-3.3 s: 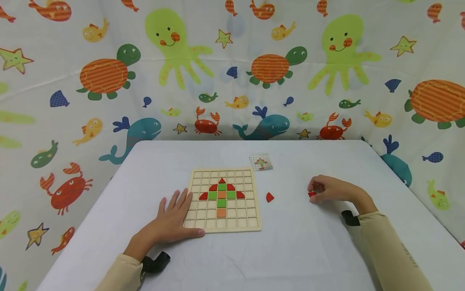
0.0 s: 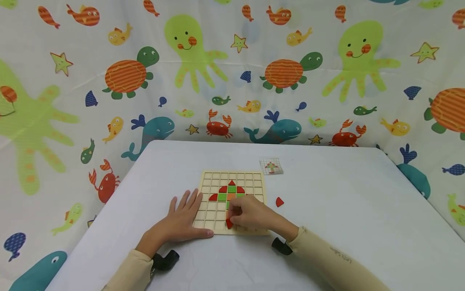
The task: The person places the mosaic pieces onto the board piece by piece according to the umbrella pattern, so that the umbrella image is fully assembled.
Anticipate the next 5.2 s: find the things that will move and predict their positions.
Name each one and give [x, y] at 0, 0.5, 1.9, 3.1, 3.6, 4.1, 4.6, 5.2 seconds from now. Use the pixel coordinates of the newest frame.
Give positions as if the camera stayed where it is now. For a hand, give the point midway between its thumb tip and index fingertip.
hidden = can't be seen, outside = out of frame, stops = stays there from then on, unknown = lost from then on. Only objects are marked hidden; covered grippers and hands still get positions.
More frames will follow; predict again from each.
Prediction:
red quarter-circle mosaic piece: [279, 202] [279, 202] [279, 202] [279, 202] [279, 202] [278, 198] [277, 195] [276, 181]
right hand: [226, 221] [226, 224] [224, 225] [264, 187] [275, 202] [274, 199] [273, 197] [271, 181]

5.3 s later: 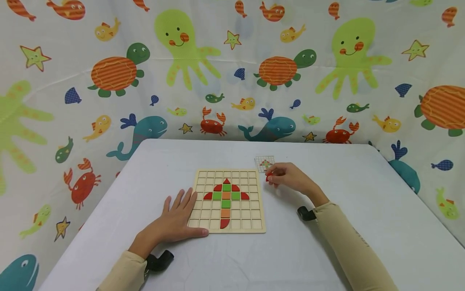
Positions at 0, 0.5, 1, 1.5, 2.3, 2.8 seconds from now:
red quarter-circle mosaic piece: [269, 176] [263, 176] [245, 185] [220, 200] [213, 223] hidden
right hand: [263, 178] [257, 174] [239, 184] [214, 199] [206, 222] unknown

